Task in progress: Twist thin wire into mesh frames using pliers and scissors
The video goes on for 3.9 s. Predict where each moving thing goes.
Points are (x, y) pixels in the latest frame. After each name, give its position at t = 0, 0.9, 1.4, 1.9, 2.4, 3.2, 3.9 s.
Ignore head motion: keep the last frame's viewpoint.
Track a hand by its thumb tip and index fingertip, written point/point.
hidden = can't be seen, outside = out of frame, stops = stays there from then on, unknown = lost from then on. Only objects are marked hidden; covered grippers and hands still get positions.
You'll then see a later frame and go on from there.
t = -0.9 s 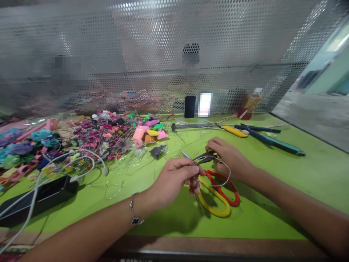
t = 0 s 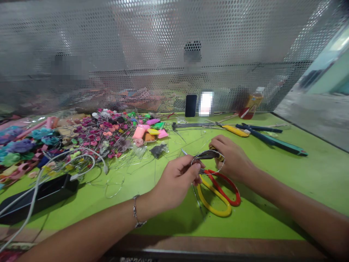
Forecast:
yellow and black needle-nose pliers: (213, 154) (216, 153) (223, 150) (221, 153) (220, 154) (219, 155) (221, 152)
thin silver wire loop: (208, 163) (213, 175) (216, 182) (186, 153) (190, 159) (189, 159) (188, 161)
left hand: (203, 165)/(203, 173) (206, 170)/(205, 178) (205, 172)/(205, 183) (185, 159)/(194, 154) (188, 159)/(190, 156) (184, 158)/(186, 159) (186, 162)/(183, 172)
right hand: (220, 158)/(212, 154) (223, 153)/(215, 152) (229, 144)/(219, 142) (229, 157)/(220, 153) (226, 158)/(217, 154) (230, 159)/(217, 153) (233, 150)/(224, 149)

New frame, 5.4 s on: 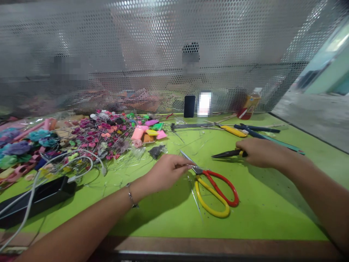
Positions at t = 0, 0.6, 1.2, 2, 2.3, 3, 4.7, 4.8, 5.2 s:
yellow and black needle-nose pliers: (237, 153) (224, 158) (229, 159) (236, 159) (237, 144) (224, 182) (233, 152) (234, 153) (236, 155)
thin silver wire loop: (191, 169) (187, 170) (192, 151) (183, 161) (187, 154) (191, 163) (195, 172) (195, 175) (191, 169)
left hand: (189, 167)/(196, 168) (185, 169)/(194, 167) (194, 156)/(195, 150) (185, 152)/(190, 151) (189, 153)/(193, 155) (194, 158)/(189, 174) (200, 157)/(195, 161) (200, 157)/(195, 161) (191, 151)/(189, 151)
right hand: (249, 156)/(242, 156) (209, 146)/(203, 145) (192, 152)/(195, 157) (251, 163)/(239, 157) (242, 156)/(237, 155) (251, 211)/(223, 199) (243, 152)/(234, 151) (243, 154)/(234, 151) (197, 182)/(193, 186)

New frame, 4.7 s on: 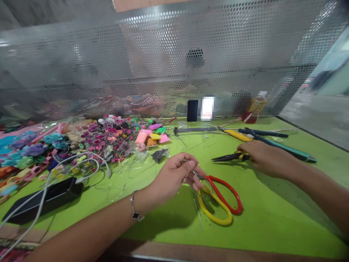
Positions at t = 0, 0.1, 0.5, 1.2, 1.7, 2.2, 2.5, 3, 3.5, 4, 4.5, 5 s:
thin silver wire loop: (196, 177) (196, 179) (192, 174) (200, 171) (199, 171) (195, 170) (202, 171) (202, 178) (203, 164) (204, 161) (196, 169) (196, 172)
left hand: (201, 161)/(197, 165) (201, 161)/(197, 166) (192, 155)/(190, 155) (189, 177)/(192, 175) (181, 174)/(186, 174) (196, 170)/(196, 162) (186, 154)/(200, 152) (192, 157)/(196, 172) (196, 164)/(190, 180) (197, 167)/(191, 183) (190, 159)/(205, 159) (186, 165)/(200, 156)
right hand: (249, 157)/(239, 156) (249, 159)/(239, 156) (198, 187)/(195, 191) (203, 171)/(205, 176) (202, 177)/(202, 181) (200, 178)/(200, 184) (213, 167)/(209, 173) (218, 164)/(213, 169) (218, 166)/(212, 172) (216, 169)/(211, 175) (203, 173)/(198, 178) (213, 166)/(204, 167)

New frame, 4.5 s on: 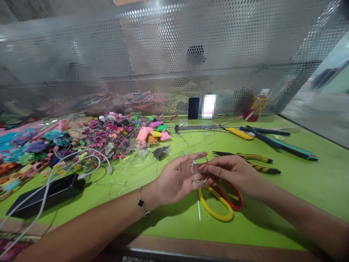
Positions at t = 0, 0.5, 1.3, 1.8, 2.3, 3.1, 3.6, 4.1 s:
scissors with red and yellow handles: (214, 190) (214, 190) (214, 190) (214, 190) (214, 190) (214, 190) (213, 186) (222, 157)
thin silver wire loop: (197, 166) (197, 168) (195, 165) (194, 163) (194, 165) (191, 163) (187, 162) (194, 167)
left hand: (192, 156)/(206, 156) (187, 162)/(201, 153) (190, 174)/(203, 155) (201, 169)/(202, 156) (205, 170)/(199, 162) (202, 171)/(193, 168) (193, 159)/(185, 157) (197, 165)/(188, 162)
right hand: (204, 170)/(199, 175) (214, 163)/(205, 164) (209, 166)/(204, 169) (210, 167)/(199, 166) (211, 169)/(201, 168) (212, 161)/(208, 162) (218, 196)/(223, 192) (230, 162)/(226, 159)

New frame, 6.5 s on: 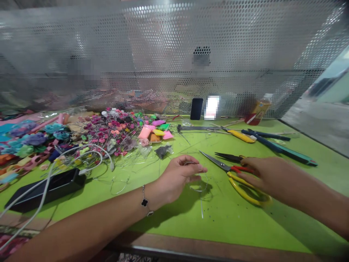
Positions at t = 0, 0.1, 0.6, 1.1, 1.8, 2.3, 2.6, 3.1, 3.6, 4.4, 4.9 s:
thin silver wire loop: (198, 179) (198, 179) (202, 180) (205, 184) (205, 177) (205, 175) (206, 174) (207, 179) (206, 175) (207, 176) (207, 181)
left hand: (206, 166)/(195, 164) (207, 168)/(197, 165) (203, 162)/(201, 164) (205, 176)/(204, 179) (204, 170)/(204, 172) (204, 172)/(205, 177) (202, 168)/(202, 172) (205, 181)/(206, 185) (207, 169)/(202, 173) (202, 179)/(205, 182) (208, 174)/(204, 179)

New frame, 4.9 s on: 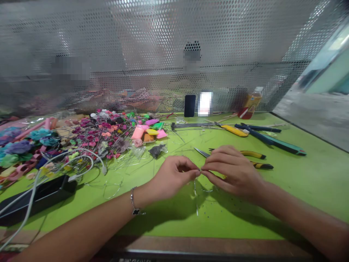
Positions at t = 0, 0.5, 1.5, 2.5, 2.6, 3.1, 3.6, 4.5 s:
yellow and black needle-nose pliers: (243, 155) (243, 155) (243, 155) (243, 155) (243, 155) (234, 154) (236, 154) (222, 153)
thin silver wire loop: (202, 179) (198, 163) (196, 164) (201, 165) (201, 165) (192, 171) (194, 175) (213, 178)
left hand: (203, 173)/(198, 177) (199, 174)/(199, 160) (208, 173)/(196, 170) (209, 178)/(196, 171) (207, 176)/(194, 170) (196, 167)/(187, 163) (187, 157)/(192, 166) (205, 170)/(203, 172)
right hand: (203, 171)/(201, 175) (204, 167)/(205, 171) (204, 170)/(205, 174) (203, 176)/(202, 178) (202, 173)/(200, 173) (225, 160)/(221, 154) (243, 160)/(233, 150) (225, 154)/(220, 149)

